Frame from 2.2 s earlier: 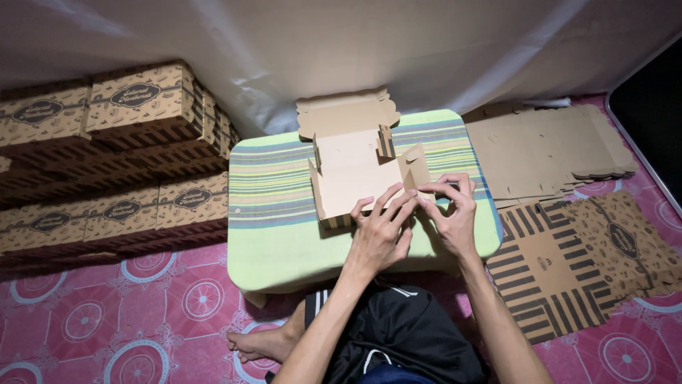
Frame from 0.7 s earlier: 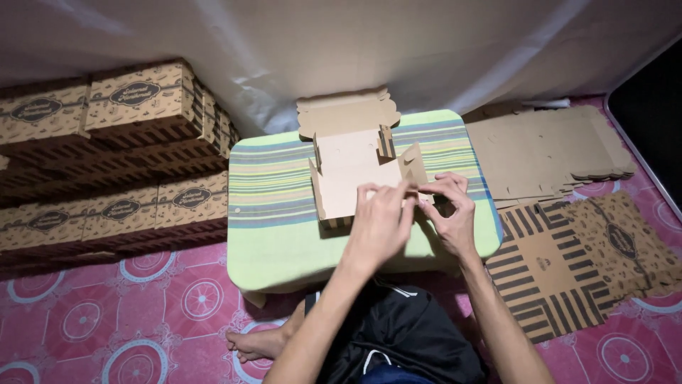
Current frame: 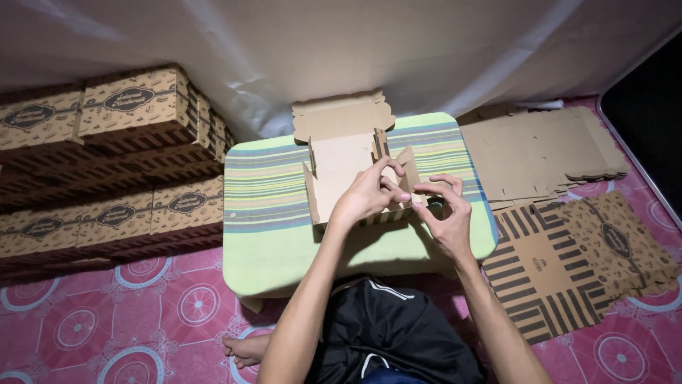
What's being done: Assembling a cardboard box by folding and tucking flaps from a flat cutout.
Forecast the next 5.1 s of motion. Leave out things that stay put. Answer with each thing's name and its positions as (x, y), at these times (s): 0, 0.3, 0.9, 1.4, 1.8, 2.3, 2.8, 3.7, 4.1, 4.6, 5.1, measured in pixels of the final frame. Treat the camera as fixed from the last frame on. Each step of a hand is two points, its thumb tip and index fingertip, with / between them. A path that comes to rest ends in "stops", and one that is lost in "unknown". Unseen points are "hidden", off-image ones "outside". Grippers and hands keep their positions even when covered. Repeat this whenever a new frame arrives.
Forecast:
left hand: (404, 204)/(404, 180) (400, 202)/(404, 193) (400, 204)/(400, 184) (318, 158)/(297, 147) (313, 182)/(305, 140) (321, 188)/(305, 148) (331, 167)/(307, 146) (329, 170)/(303, 140) (331, 166)/(310, 134) stops
right hand: (413, 205)/(416, 187) (410, 206)/(406, 182) (410, 206)/(410, 184) (425, 180)/(415, 161) (392, 175)/(395, 141) (390, 180)/(407, 131) (391, 183)/(398, 148) stops

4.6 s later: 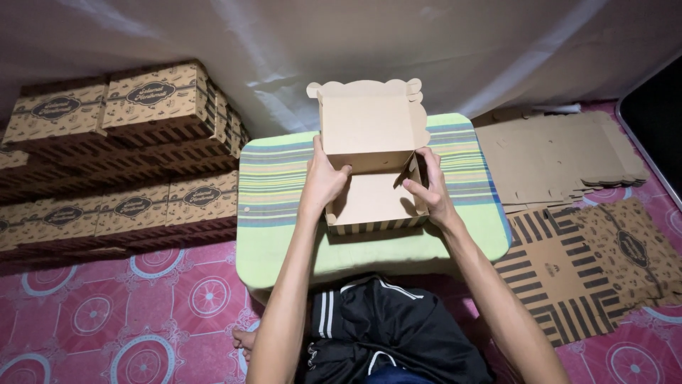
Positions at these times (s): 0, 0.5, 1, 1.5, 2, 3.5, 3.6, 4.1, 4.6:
left hand: (349, 167)/(329, 136) (346, 166)/(327, 135) (351, 146)/(320, 130) (330, 145)/(318, 134) (409, 163)/(405, 159) stops
right hand: (403, 185)/(410, 153) (402, 186)/(409, 150) (402, 185)/(412, 136) (405, 184)/(408, 153) (413, 166)/(406, 153) (431, 164)/(423, 162) stops

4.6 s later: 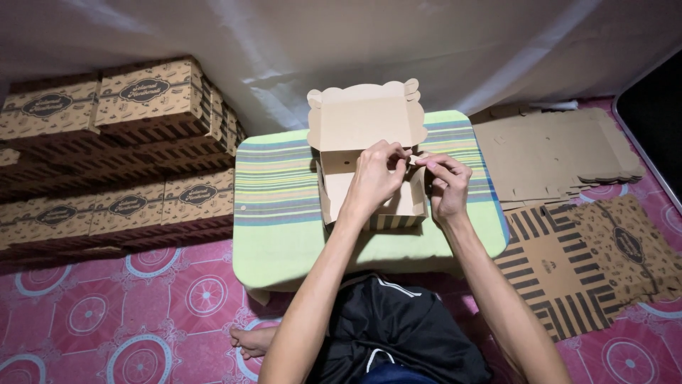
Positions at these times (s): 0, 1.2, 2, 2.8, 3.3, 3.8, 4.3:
left hand: (402, 161)/(406, 159) (411, 164)/(415, 156) (418, 224)/(423, 151) (329, 165)/(304, 142) (328, 172)/(311, 154) (322, 171)/(314, 157) (312, 172)/(310, 163)
right hand: (427, 162)/(419, 159) (419, 168)/(420, 160) (419, 164)/(412, 155) (409, 167)/(408, 156) (417, 163)/(417, 147) (335, 195)/(320, 167) (339, 196)/(321, 170)

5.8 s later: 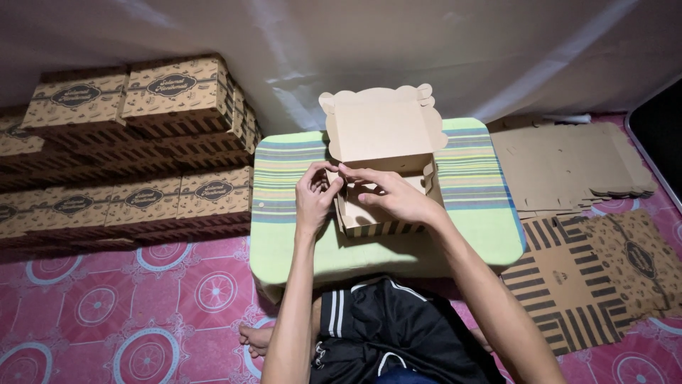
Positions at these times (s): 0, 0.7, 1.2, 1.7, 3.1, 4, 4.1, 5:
right hand: (359, 197)/(339, 169) (358, 199)/(339, 171) (359, 197)/(338, 162) (340, 175)/(342, 183) (343, 179)/(342, 186) (348, 183)/(348, 188) (349, 182)/(349, 186) (420, 175)/(428, 186)

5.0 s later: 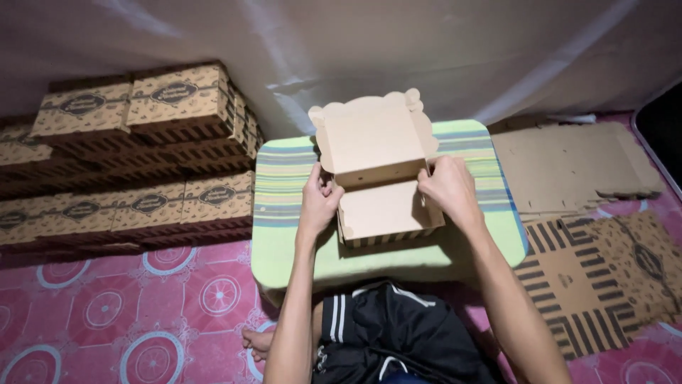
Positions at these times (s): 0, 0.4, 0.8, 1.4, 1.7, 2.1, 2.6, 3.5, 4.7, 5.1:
brown cardboard box with striped sides and scalloped lid: (379, 171) (380, 171) (381, 173) (365, 169) (373, 162) (372, 159) (375, 166) (376, 168) stops
left hand: (340, 191)/(335, 163) (344, 190)/(339, 162) (348, 233)/(336, 198) (346, 232)/(328, 201) (391, 229)/(362, 210) (275, 201)/(275, 193) (309, 196)/(303, 190) (330, 215)/(332, 196) (409, 241)/(420, 224) (407, 239)/(419, 223)
right hand: (420, 177)/(428, 188) (411, 184)/(425, 187) (439, 222)/(437, 187) (441, 212)/(472, 191) (398, 221)/(446, 185) (426, 167)/(436, 123) (400, 143)/(389, 109) (428, 196)/(426, 169) (416, 242)/(418, 229) (408, 193)/(407, 186)

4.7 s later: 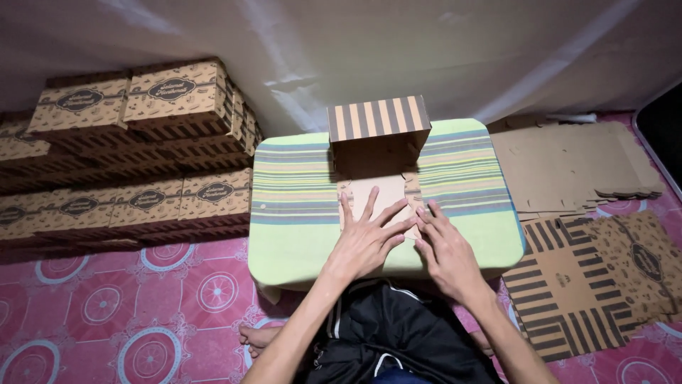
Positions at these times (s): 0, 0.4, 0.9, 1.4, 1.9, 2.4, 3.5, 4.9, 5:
left hand: (406, 239)/(417, 223) (404, 237)/(416, 221) (404, 236)/(416, 221) (405, 234)/(415, 219) (405, 235)/(413, 222) (405, 233)/(414, 220) (392, 193)/(369, 167) (352, 204)/(367, 192) (342, 215)/(365, 207)
right hand: (413, 241)/(415, 227) (406, 191)/(405, 184) (418, 244)/(414, 219) (411, 185)/(403, 181) (426, 255)/(417, 228) (420, 193)/(400, 179) (415, 210)/(401, 198) (419, 214)/(395, 198) (426, 222)/(395, 202)

